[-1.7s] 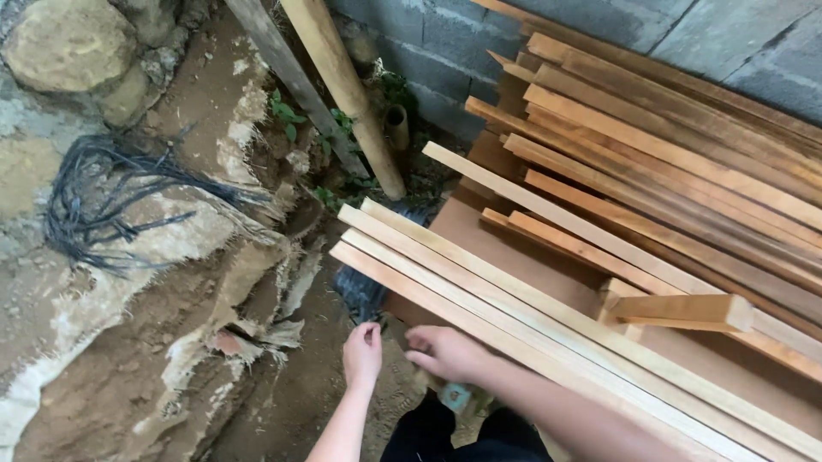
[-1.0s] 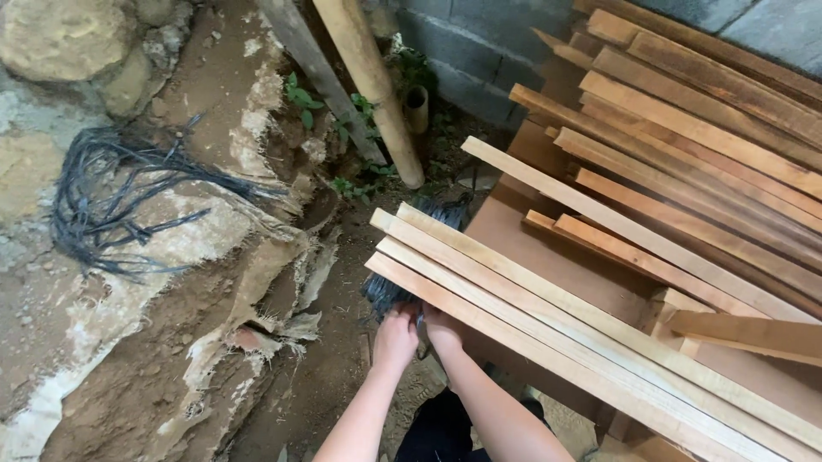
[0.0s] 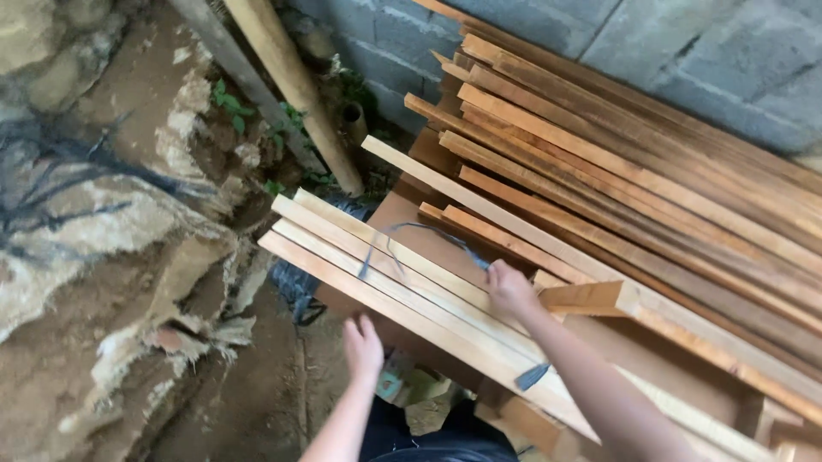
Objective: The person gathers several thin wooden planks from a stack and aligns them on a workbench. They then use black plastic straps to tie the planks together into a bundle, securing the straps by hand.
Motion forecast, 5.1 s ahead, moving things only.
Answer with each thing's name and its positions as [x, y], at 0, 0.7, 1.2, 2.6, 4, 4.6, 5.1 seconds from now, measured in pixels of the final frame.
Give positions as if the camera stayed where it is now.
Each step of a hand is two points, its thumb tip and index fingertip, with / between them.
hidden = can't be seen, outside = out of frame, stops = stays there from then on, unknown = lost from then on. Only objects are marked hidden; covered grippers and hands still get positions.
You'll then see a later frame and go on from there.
black plastic strap: [456, 241] [438, 273] [540, 363] [513, 299] [485, 327] [485, 272] [464, 279]
left hand: [365, 315]/[351, 316] [394, 327]/[413, 319] [399, 314]/[423, 307] [468, 335]/[463, 360] [540, 263]/[524, 268] [461, 330]/[451, 337] [413, 376]/[406, 375]
right hand: [489, 268]/[491, 280] [458, 289]/[455, 287] [450, 275]/[451, 296] [518, 287]/[510, 289] [503, 299]/[486, 287] [495, 285]/[490, 288] [490, 286]/[486, 288]

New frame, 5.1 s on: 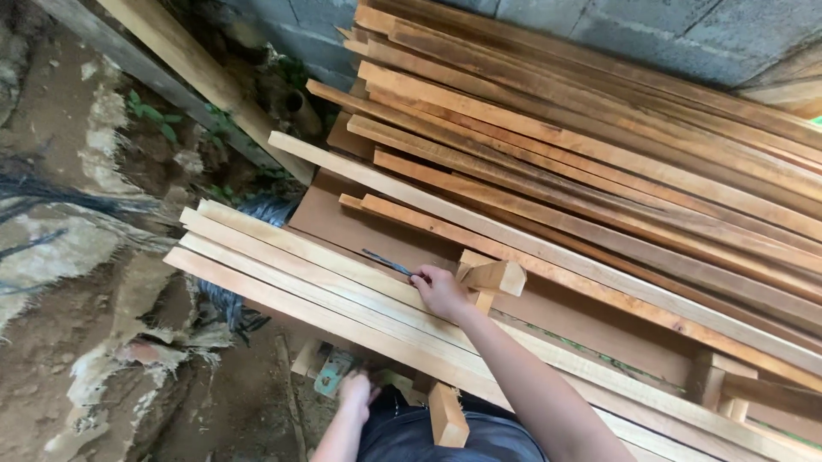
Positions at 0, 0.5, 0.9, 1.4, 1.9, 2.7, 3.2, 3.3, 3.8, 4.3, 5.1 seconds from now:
black plastic strap: [401, 269] [411, 265] [410, 291] [421, 278] [414, 277] [412, 293] [405, 294] [405, 294] [407, 291] [406, 308] [405, 305]
left hand: [366, 371]/[363, 369] [376, 362]/[378, 369] [418, 314]/[413, 312] [426, 284]/[425, 280] [423, 269]/[424, 267] [424, 286]/[414, 291] [410, 282]/[405, 285] [409, 281]/[404, 284] [415, 291]/[411, 288] [416, 297]/[411, 295] [416, 289]/[407, 289]
right hand: [412, 279]/[412, 280] [415, 277]/[414, 282] [415, 281]/[413, 281] [420, 286]/[417, 282] [417, 285]/[412, 285] [419, 270]/[416, 280] [416, 287]/[428, 284] [418, 287]/[424, 284] [421, 293]/[417, 278] [422, 296]/[421, 302] [423, 296]/[418, 295]

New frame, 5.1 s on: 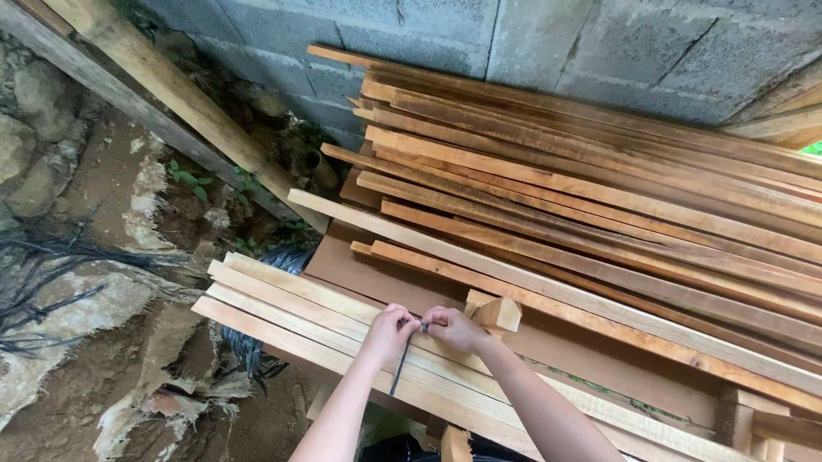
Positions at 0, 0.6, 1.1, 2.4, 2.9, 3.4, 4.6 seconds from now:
black plastic strap: [408, 340] [408, 338] [410, 339] [413, 319] stops
left hand: [418, 324]/[410, 325] [416, 321]/[411, 323] [417, 321]/[409, 323] [409, 332]/[407, 357] [410, 334]/[408, 357] [410, 337]/[405, 358] [408, 337]/[402, 358]
right hand: [426, 331]/[421, 331] [416, 328]/[425, 326] [427, 315]/[433, 321] [424, 281]/[425, 306] [427, 325]/[429, 327] [415, 312]/[420, 321] [396, 314]/[426, 316]

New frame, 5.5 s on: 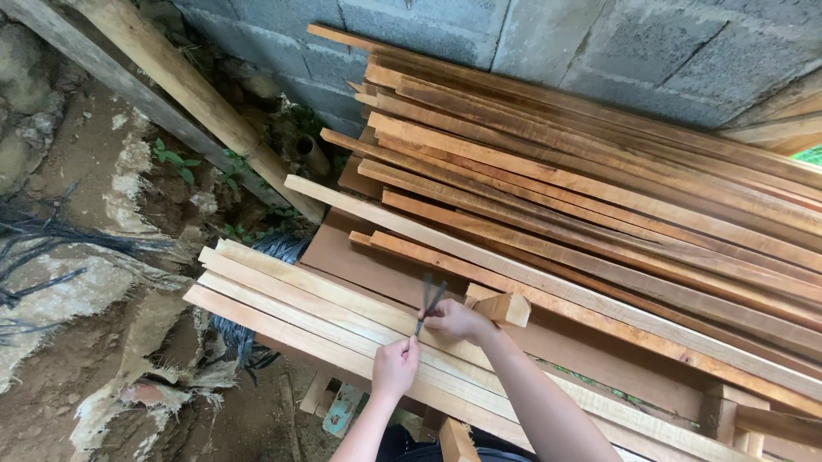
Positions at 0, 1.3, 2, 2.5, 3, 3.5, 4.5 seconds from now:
right hand: [422, 323]/[418, 321] [424, 322]/[425, 321] [429, 298]/[421, 309] [425, 290]/[417, 296] [421, 302]/[415, 309] [422, 295]/[416, 301] [424, 306]/[422, 309]

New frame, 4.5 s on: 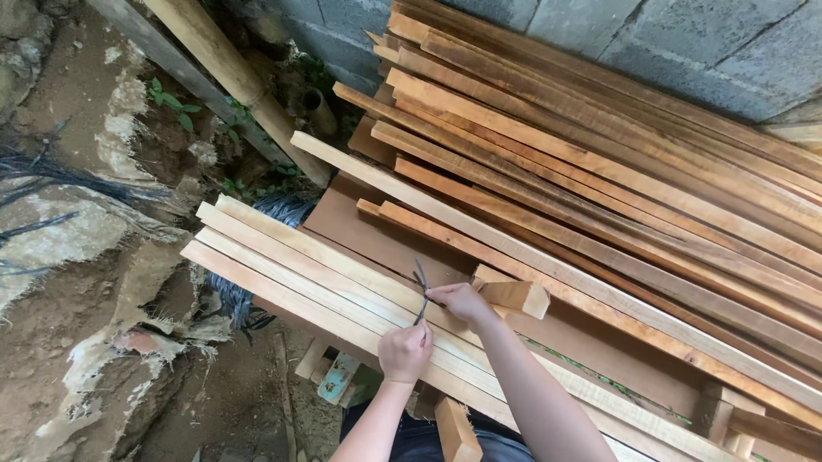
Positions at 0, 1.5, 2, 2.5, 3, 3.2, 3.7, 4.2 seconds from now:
left hand: [426, 321]/[424, 345] [430, 323]/[427, 347] [428, 322]/[426, 347] [429, 322]/[426, 346] [424, 320]/[422, 342] [421, 322]/[421, 345] [399, 320]/[404, 332] [438, 260]/[431, 261]
right hand: [429, 293]/[427, 295] [434, 298]/[431, 301] [428, 295]/[431, 302] [430, 280]/[423, 288] [432, 280]/[426, 288] [428, 283]/[425, 292] [433, 267]/[426, 276] [423, 286]/[427, 298]

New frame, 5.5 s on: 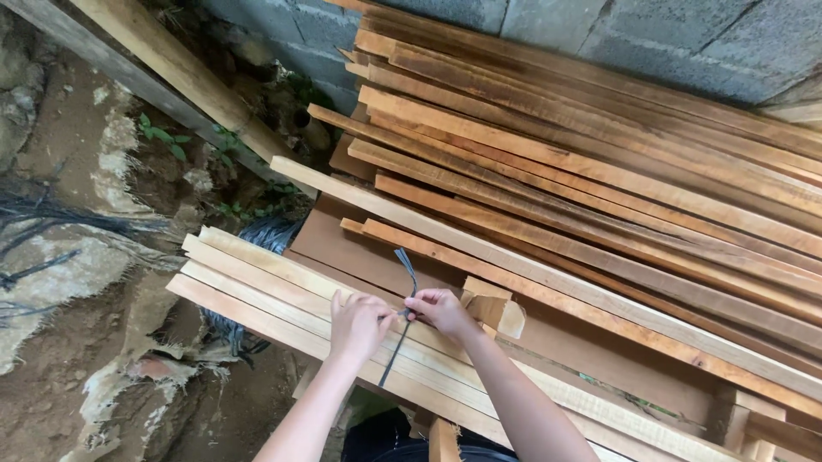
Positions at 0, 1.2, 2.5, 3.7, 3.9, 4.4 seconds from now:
black plastic strap: [405, 329] [399, 332] [408, 325] [409, 303] [407, 307] [400, 333]
left hand: [394, 318]/[390, 317] [405, 312]/[399, 316] [401, 307]/[396, 303] [412, 314]/[409, 316] [411, 311]/[407, 314] [362, 351]/[320, 359]
right hand: [407, 300]/[406, 309] [411, 315]/[408, 308] [419, 340]/[433, 348] [409, 273]/[407, 280] [411, 272]/[409, 279] [393, 316]/[407, 324]

